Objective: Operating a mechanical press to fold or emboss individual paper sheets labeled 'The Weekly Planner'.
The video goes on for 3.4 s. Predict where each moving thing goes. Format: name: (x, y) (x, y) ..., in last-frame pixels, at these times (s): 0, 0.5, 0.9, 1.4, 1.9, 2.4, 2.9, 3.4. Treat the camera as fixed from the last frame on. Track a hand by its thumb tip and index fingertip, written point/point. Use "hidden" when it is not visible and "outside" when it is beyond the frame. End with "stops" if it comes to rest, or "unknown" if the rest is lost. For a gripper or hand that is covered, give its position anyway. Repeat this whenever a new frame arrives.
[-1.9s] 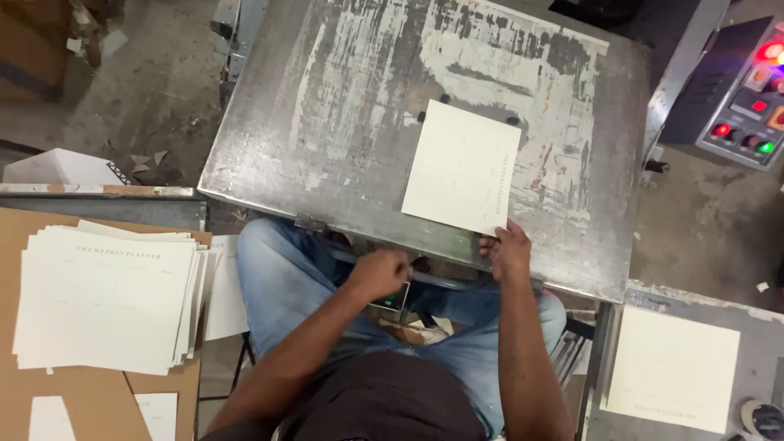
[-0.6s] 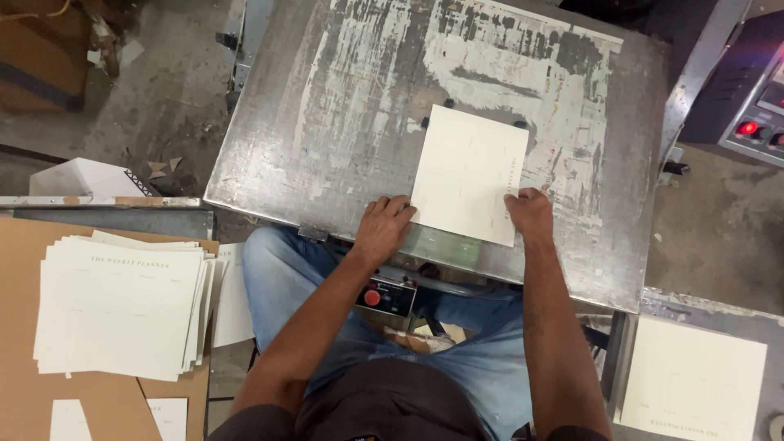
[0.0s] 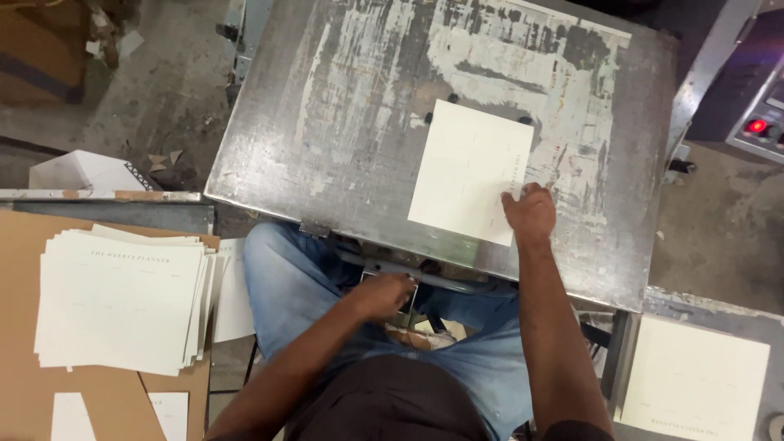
cream weekly planner sheet: (470, 172) (475, 166) (475, 166) (543, 50) hidden hidden hidden (504, 180)
cream weekly planner sheet: (696, 381) (696, 381) (696, 381) (696, 381) (710, 371) (711, 372) (703, 377) (732, 398)
left hand: (402, 294)/(410, 289) (405, 320)/(401, 314) (402, 320)/(400, 312) (408, 310)/(407, 291) (399, 307)/(398, 293) (401, 303)/(398, 288) (409, 302)/(410, 289) (464, 229)/(472, 197)
right hand: (503, 195)/(526, 190) (503, 189)/(521, 169) (494, 188)/(522, 167) (572, 119)/(604, 94) (621, 321)/(679, 324) (649, 355)/(669, 342) (642, 356)/(660, 353) (687, 384)/(684, 381)

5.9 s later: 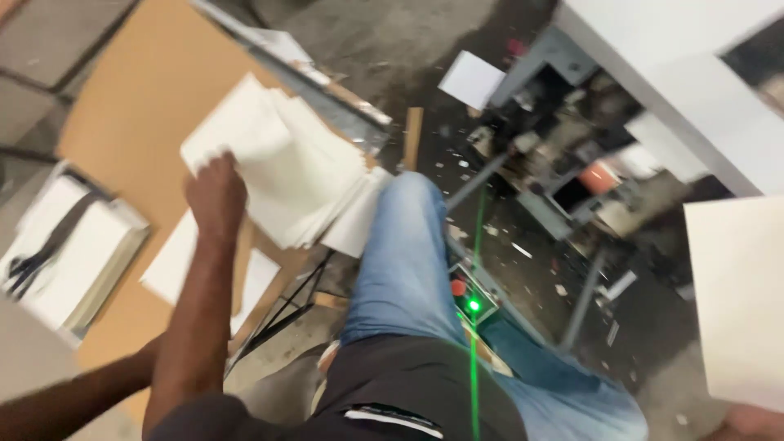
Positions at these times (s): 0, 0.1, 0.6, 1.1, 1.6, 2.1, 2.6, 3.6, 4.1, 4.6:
cream weekly planner sheet: (245, 141) (262, 164) (251, 179) (247, 186) (242, 185) (294, 172) stops
cream weekly planner sheet: (742, 300) outside (670, 263) (609, 247) (606, 239) (654, 257) outside outside outside (604, 240)
left hand: (221, 177)/(222, 160) (277, 226)/(272, 204) (278, 237)/(264, 207) (275, 248)/(261, 216) (270, 251)/(254, 218) (461, 221)/(452, 164) (733, 409)/(752, 407) (641, 428)/(640, 424) (652, 329)/(669, 310) (445, 327)/(448, 318)
right hand: (736, 318)/(746, 280) (739, 376)/(757, 339) outside (576, 293)/(583, 270) (571, 286)/(579, 264) (676, 336)/(684, 324) outside outside outside (594, 298)/(604, 271)

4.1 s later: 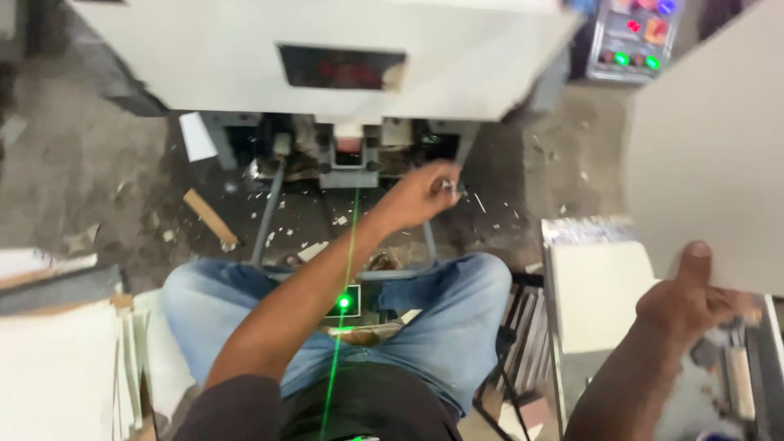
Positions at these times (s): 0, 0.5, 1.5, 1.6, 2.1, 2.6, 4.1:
cream weekly planner sheet: (713, 165) (363, 162) (358, 161) (361, 163) (364, 72) hidden (370, 146)
cream weekly planner sheet: (600, 296) (600, 296) (600, 296) (600, 296) (600, 296) (600, 296) (637, 294)
left hand: (454, 201)/(456, 175) (366, 326)/(367, 314) (368, 326)/(370, 316) (368, 327)/(370, 317) (366, 322)/(364, 311) (355, 309)/(358, 299) (369, 210)/(365, 171)
right hand: (699, 247)/(716, 246) (417, 210)/(400, 186) (404, 219)/(391, 195) (403, 223)/(394, 193) (390, 77)/(408, 66) (408, 203)/(411, 189) (586, 301)/(599, 290)

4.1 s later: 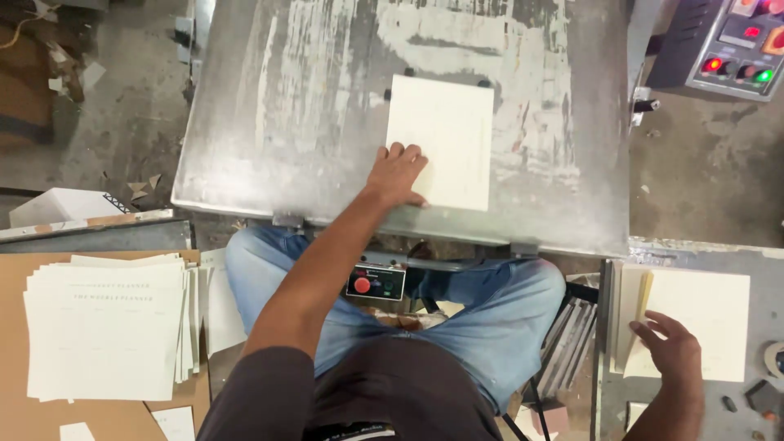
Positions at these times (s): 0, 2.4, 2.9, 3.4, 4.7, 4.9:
cream weekly planner sheet: (440, 142) (101, 321) (40, 321) stops
cream weekly planner sheet: (693, 325) hidden (697, 317) (511, 65) (432, 137) (429, 138)
left hand: (422, 206)/(422, 164) (204, 321)/(170, 306) (290, 278)/(286, 258) (404, 297)/(412, 286) (398, 301)/(400, 294) (396, 298)/(399, 290)

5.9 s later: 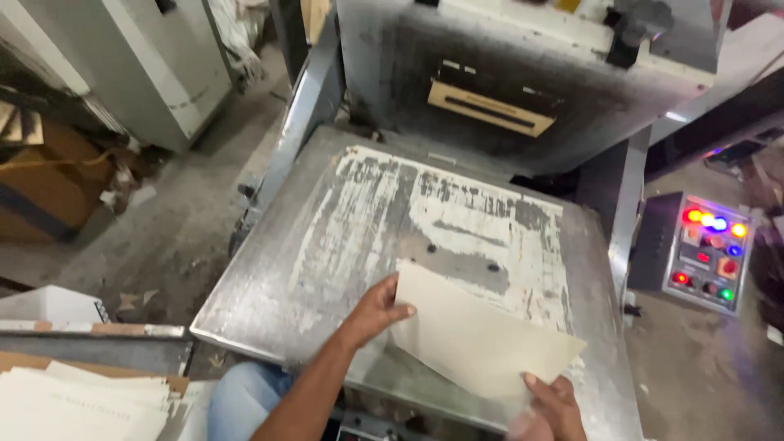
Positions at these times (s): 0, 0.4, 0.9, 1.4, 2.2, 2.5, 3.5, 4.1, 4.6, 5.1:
cream weekly planner sheet: (484, 337) (494, 339) (493, 299) (446, 332) (457, 332) (453, 321) (464, 321) (452, 344) stops
left hand: (413, 310)/(413, 278) (411, 323)/(416, 315) (404, 294)/(396, 274) (406, 362)/(417, 367) (409, 359)/(415, 357) (409, 351)/(402, 330) (399, 362)/(386, 328) (388, 321)/(390, 313) (381, 335)/(384, 322) (383, 349)/(387, 335)

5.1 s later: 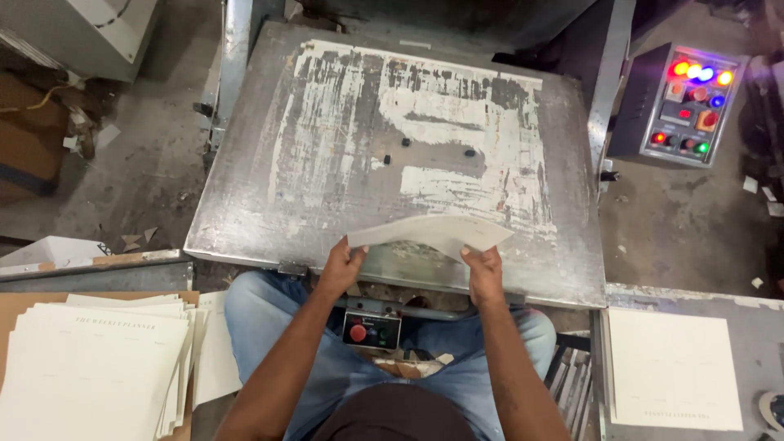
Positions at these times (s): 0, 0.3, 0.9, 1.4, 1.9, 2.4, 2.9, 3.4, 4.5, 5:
cream weekly planner sheet: (429, 233) (430, 231) (443, 219) (447, 221) (429, 203) (430, 206) (430, 208) (430, 208) (434, 205) (427, 202)
left hand: (367, 250)/(370, 237) (364, 247)/(366, 237) (367, 215)/(370, 193) (398, 252)/(388, 241) (386, 241)/(382, 225) (388, 254)/(381, 229) (386, 254)/(381, 232) (385, 254)/(380, 236) (382, 359)/(384, 351) (381, 354)/(376, 350)
right hand: (464, 253)/(474, 231) (483, 246)/(493, 222) (506, 241)/(502, 231) (486, 259)/(484, 255) (466, 242)/(463, 240) (471, 235)/(474, 226) (468, 230)/(476, 221) (464, 227)/(471, 223) (458, 223)/(475, 203) (446, 214)/(472, 195)

